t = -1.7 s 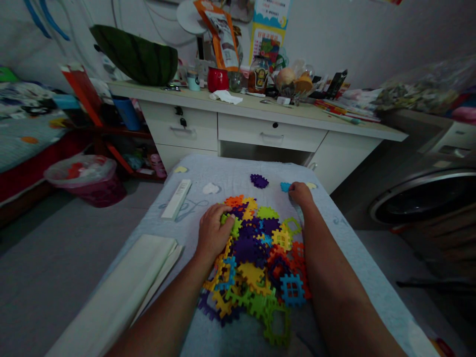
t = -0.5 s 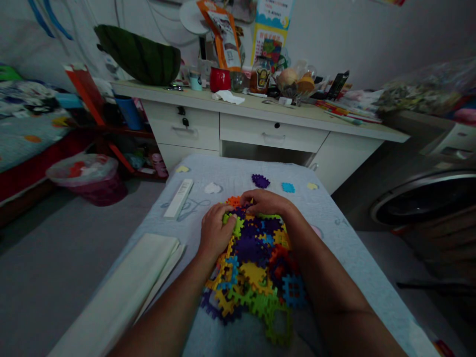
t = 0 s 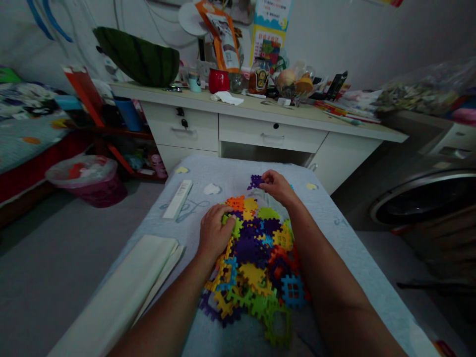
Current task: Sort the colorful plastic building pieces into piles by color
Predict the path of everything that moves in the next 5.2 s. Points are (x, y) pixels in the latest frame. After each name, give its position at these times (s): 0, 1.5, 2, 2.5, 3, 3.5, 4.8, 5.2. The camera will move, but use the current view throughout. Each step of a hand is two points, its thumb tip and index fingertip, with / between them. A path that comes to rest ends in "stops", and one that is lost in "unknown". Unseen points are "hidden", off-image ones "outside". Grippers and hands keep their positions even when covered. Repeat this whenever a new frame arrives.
yellow solid square piece: (251, 205) (248, 206) (247, 204) (251, 195) (259, 188) (293, 189) (298, 210) (298, 210)
right hand: (259, 186)/(261, 181) (254, 205)/(249, 203) (248, 206)/(245, 202) (255, 192)/(251, 190) (262, 186)/(260, 184) (296, 187)/(294, 186) (281, 197)/(280, 190) (283, 194)/(282, 187)

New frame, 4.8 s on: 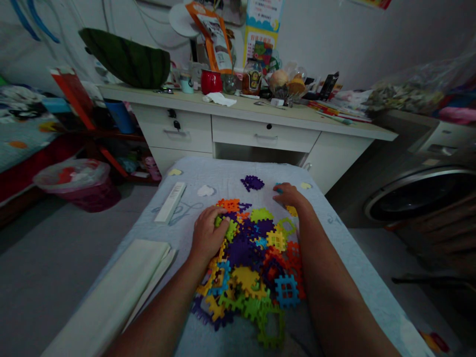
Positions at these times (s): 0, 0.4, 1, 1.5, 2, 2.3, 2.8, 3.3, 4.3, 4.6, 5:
yellow solid square piece: (292, 210) (292, 210) (293, 211) (291, 204) (293, 206) (294, 207) (296, 210) (298, 209) (299, 206) stops
green open frame piece: (287, 228) (287, 228) (287, 228) (287, 228) (287, 228) (287, 228) (287, 228) (289, 225) (309, 233) (310, 233) (311, 227)
right hand: (275, 197)/(274, 190) (277, 194)/(276, 187) (279, 207)/(283, 194) (288, 207)/(292, 202) (278, 200)/(281, 191) (280, 197)/(284, 189) (293, 212)/(292, 203) (294, 227)/(288, 221) (294, 208)/(301, 203) (302, 220)/(309, 209) (308, 230)/(311, 222)

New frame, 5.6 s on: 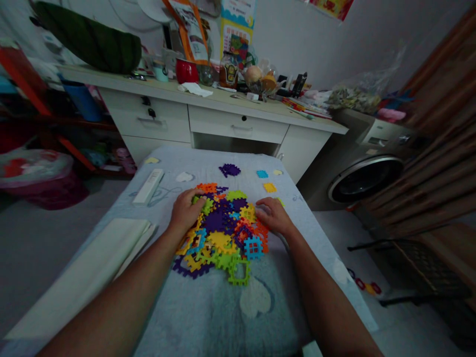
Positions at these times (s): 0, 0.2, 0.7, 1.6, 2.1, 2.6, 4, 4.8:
yellow window piece: (248, 213) (249, 212) (260, 202) (271, 186) stops
purple gear piece: hidden hidden hidden (240, 205) (240, 206) (236, 181) (230, 170) (230, 170)
green gear piece: (236, 195) (236, 195) (236, 195) (236, 195) (236, 195) (236, 195) (235, 195) (276, 190)
blue square piece: hidden hidden hidden hidden hidden (237, 209) (237, 209) (271, 201)
right hand: (257, 212)/(256, 205) (250, 217)/(249, 208) (266, 202)/(267, 201) (272, 187)/(272, 185) (245, 205)/(242, 202) (241, 181)/(244, 179) (236, 199)/(236, 192) (281, 190)/(282, 187)

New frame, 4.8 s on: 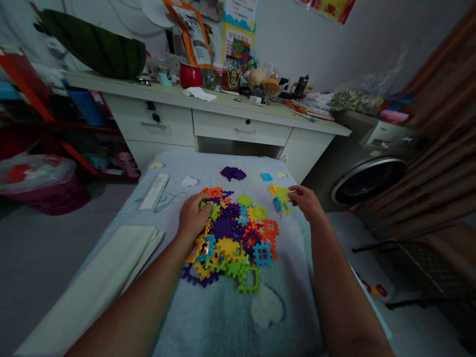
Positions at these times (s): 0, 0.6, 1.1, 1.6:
green gear piece: (283, 194) (286, 194) (284, 205) hidden
blue square piece: (277, 204) (269, 210) stops
right hand: (287, 194)/(288, 190) (289, 194)/(291, 191) (293, 203)/(292, 201) (268, 213)/(271, 205)

